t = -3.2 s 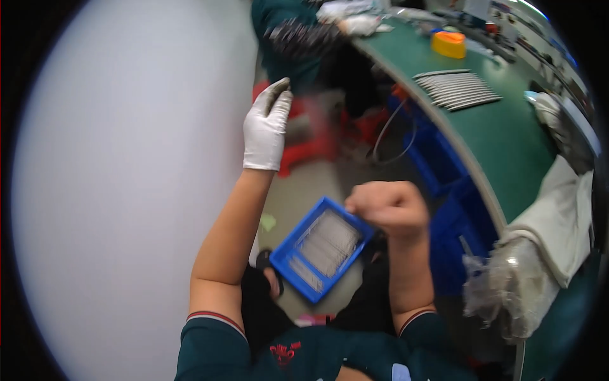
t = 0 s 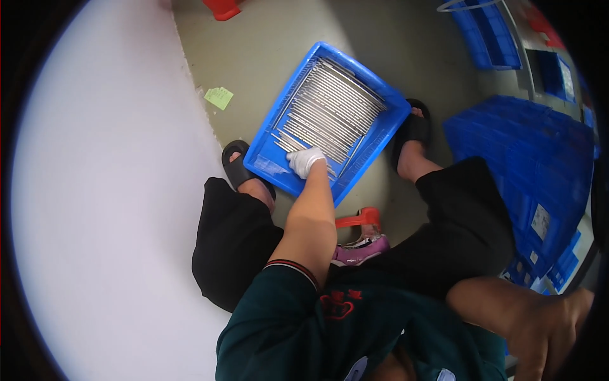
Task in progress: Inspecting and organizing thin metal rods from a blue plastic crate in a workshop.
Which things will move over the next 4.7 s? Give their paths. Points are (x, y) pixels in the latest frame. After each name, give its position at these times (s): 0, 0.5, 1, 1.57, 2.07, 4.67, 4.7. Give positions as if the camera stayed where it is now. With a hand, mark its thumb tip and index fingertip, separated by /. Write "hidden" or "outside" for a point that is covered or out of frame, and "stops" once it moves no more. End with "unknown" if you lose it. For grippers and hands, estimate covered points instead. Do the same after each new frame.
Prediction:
bundle of thin metal rods: (303, 155) (292, 168) (308, 155) (310, 157) (305, 148) (332, 149) (334, 150)
small metal pin tool: hidden hidden hidden hidden hidden (444, 55) (416, 38)
left hand: (310, 151)/(295, 159) (286, 162)/(283, 162) (304, 153)/(299, 156) (312, 158)/(311, 154) (298, 144)/(296, 137) (345, 214)/(363, 151) (349, 226)/(369, 157)

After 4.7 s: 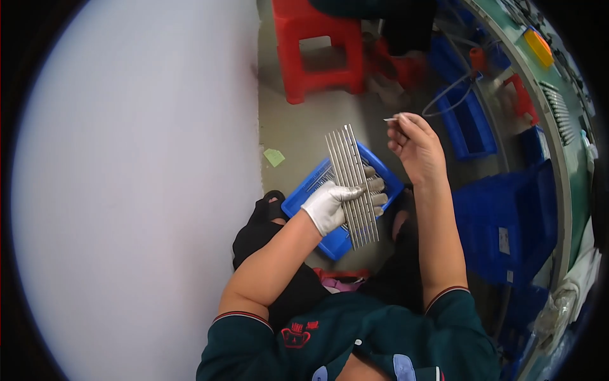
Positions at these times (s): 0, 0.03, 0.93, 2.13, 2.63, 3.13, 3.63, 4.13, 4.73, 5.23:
bundle of thin metal rods: (352, 187) (354, 187) (372, 190) (361, 190) (361, 190) (359, 188) (354, 185) (346, 180) (344, 178) (344, 176)
small metal pin tool: (391, 119) (387, 117) hidden hidden hidden hidden (368, 128) (359, 139) (351, 140) (350, 137)
left hand: (361, 185)/(370, 170) (363, 188)/(373, 172) (377, 178)/(393, 182) (368, 182)/(383, 181) (369, 183)/(381, 182) (366, 183)/(377, 181) (366, 183)/(374, 176) (357, 180)/(364, 170) (355, 177)/(359, 168) (355, 178)/(359, 164)
right hand: (408, 117)/(403, 115) (400, 116)/(395, 115) (365, 130)/(362, 130) (358, 132)/(355, 130) (357, 132)/(356, 131) (363, 131)/(360, 130) (376, 125)/(373, 126) (366, 138)/(367, 136) (359, 141)/(360, 139) (359, 137)/(360, 134)

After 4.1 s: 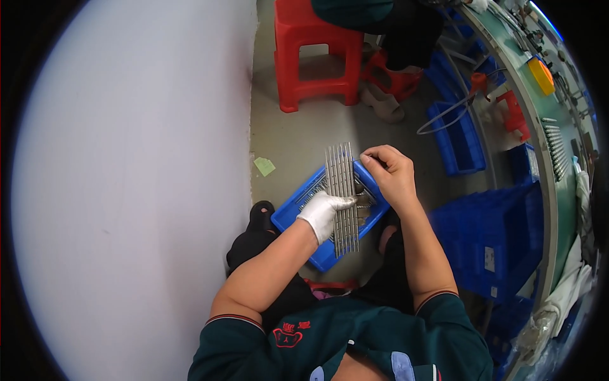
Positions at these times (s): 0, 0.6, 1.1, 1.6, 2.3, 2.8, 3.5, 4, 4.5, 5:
right hand: (366, 159)/(366, 156) (359, 162)/(361, 160) (360, 158)/(361, 155) (360, 157)/(361, 153) (360, 158)/(359, 154) (353, 162)/(354, 158) stops

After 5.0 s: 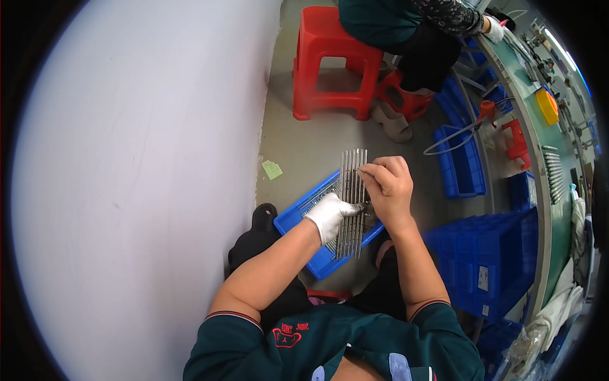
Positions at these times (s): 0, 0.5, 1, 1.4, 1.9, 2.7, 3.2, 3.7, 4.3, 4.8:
right hand: (366, 173)/(368, 169) (362, 172)/(365, 169) (355, 177)/(355, 176) (358, 175)/(359, 170) (362, 174)/(365, 170) (357, 175)/(360, 171) (351, 177)/(354, 175) (348, 179)/(347, 177) (354, 178)/(354, 177) (359, 176)/(362, 173)

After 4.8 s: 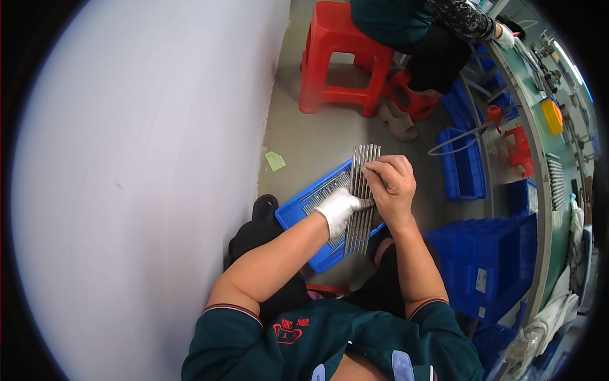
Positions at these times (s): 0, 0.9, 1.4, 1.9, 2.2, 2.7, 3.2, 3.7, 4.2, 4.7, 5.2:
left hand: (373, 202)/(376, 190) (373, 208)/(376, 196) (368, 197)/(374, 186) (370, 200)/(373, 184) (369, 198)/(374, 184) (367, 192)/(371, 183) (368, 191)/(371, 184) (366, 194)/(371, 183) (367, 193)/(370, 183) (367, 195)/(371, 184) (371, 200)/(375, 185)

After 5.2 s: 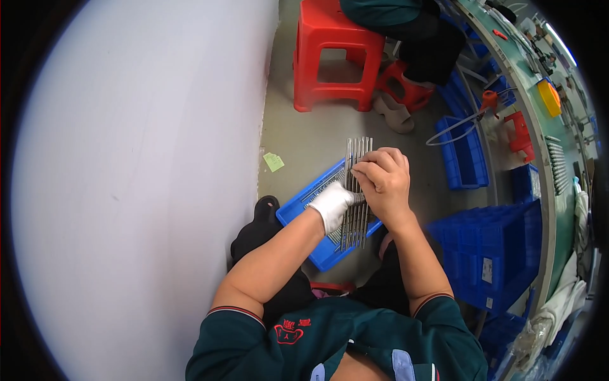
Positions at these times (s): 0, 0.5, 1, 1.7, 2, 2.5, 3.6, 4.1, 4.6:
right hand: (360, 172)/(362, 168) (367, 168)/(370, 164) (362, 171)/(363, 168) (359, 177)/(361, 174) (367, 171)/(371, 168) (363, 174)/(365, 172) (372, 165)/(376, 160) (367, 169)/(368, 167) (370, 170)/(371, 166)

